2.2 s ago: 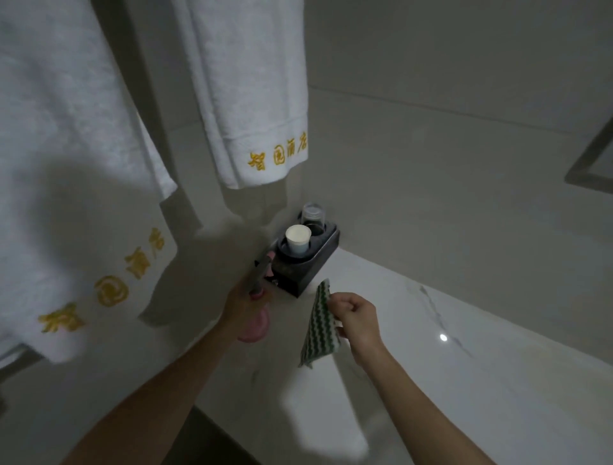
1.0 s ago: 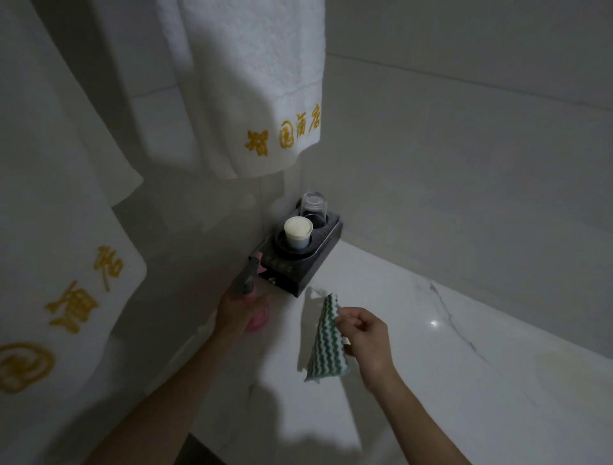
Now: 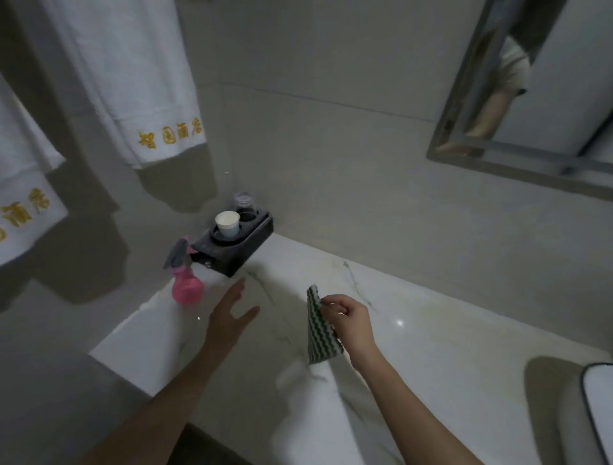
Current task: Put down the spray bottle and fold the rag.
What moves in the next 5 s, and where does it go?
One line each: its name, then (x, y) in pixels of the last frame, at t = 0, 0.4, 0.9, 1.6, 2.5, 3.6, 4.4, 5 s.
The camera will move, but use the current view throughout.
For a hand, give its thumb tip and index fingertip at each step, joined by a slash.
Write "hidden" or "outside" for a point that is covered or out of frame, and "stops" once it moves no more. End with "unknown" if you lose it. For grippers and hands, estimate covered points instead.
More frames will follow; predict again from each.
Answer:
green and white zigzag rag: (322, 330) (398, 360) (396, 378) (382, 399) (378, 405) (393, 349) (381, 335) (393, 313)
left hand: (259, 310)/(245, 284) (381, 347)/(382, 312) (400, 353)/(395, 347) (348, 418)/(355, 420) (357, 382)/(362, 358) (413, 327)/(407, 312) (391, 292)/(389, 290) (345, 260)/(345, 260)
right hand: (322, 311)/(319, 306) (400, 344)/(393, 339) (417, 382)/(414, 369) (395, 457)/(388, 448) (406, 391)/(404, 370) (418, 328)/(410, 320) (397, 304)/(398, 302) (462, 299)/(467, 294)

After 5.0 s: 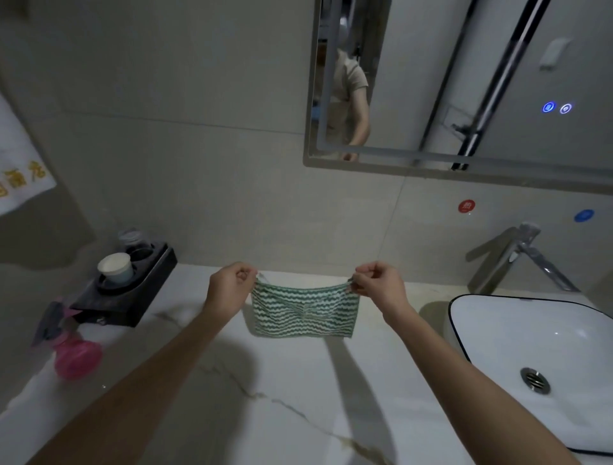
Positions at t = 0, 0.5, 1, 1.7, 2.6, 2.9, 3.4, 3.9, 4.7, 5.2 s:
green and white zigzag rag: (305, 310) (308, 315) (307, 342) (305, 342) (305, 356) (305, 357) (305, 359) (314, 358) (312, 364) (309, 363)
left hand: (251, 275)/(252, 274) (253, 282)/(251, 282) (245, 295)/(243, 301) (256, 301)/(257, 299) (252, 374)/(255, 371) (252, 378)/(252, 372) (249, 390)/(250, 383) (284, 347)/(285, 337) (342, 340)/(346, 336) (342, 338)/(343, 335)
right hand: (355, 280)/(357, 275) (370, 287)/(374, 289) (376, 304)/(378, 307) (359, 310)/(362, 311) (358, 372)/(354, 368) (358, 371)/(358, 366) (360, 380)/(356, 377) (357, 354)/(357, 348) (346, 381)/(353, 376) (351, 371)/(358, 367)

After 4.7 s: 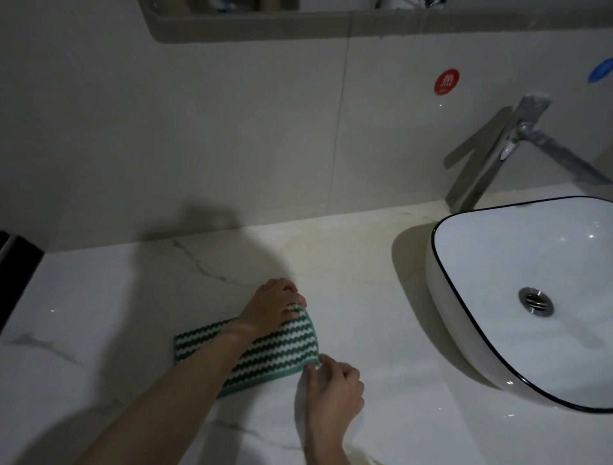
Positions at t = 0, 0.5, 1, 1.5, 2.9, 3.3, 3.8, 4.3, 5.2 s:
green and white zigzag rag: (261, 353) (254, 355) (247, 358) (239, 360) (204, 355) (212, 354) (206, 361) (207, 362) (211, 367)
left hand: (298, 309)/(303, 301) (296, 308)/(297, 304) (289, 303)/(294, 304) (279, 302)/(284, 307) (198, 313)/(196, 311) (176, 330)/(181, 329) (163, 345)/(169, 337) (179, 389)/(175, 372) (188, 393)/(180, 406)
right hand: (309, 365)/(318, 354) (313, 351)/(322, 341) (309, 355)/(309, 359) (292, 363)/(292, 377) (205, 384)/(208, 379) (190, 399)/(176, 398) (239, 376)/(247, 363) (247, 379)/(242, 378) (235, 363)/(234, 362)

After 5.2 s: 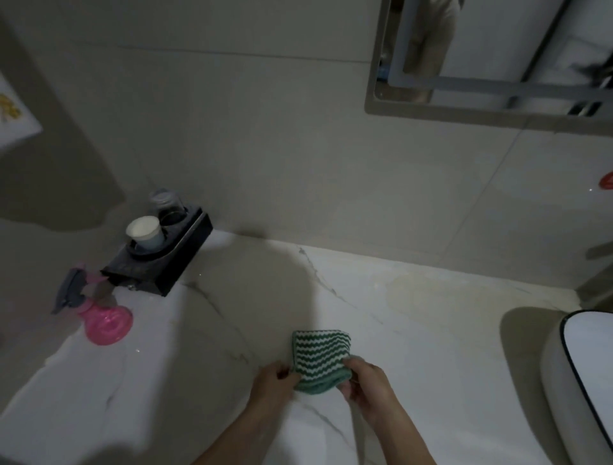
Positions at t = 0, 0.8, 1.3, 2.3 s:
green and white zigzag rag: (321, 361) (235, 363) (181, 309) (180, 346)
left hand: (297, 374)/(293, 381) (200, 376)/(196, 368) (150, 315)/(146, 307) (148, 371)/(140, 366)
right hand: (340, 366)/(340, 364) (263, 355)/(261, 355) (207, 309)/(208, 314) (200, 373)/(201, 379)

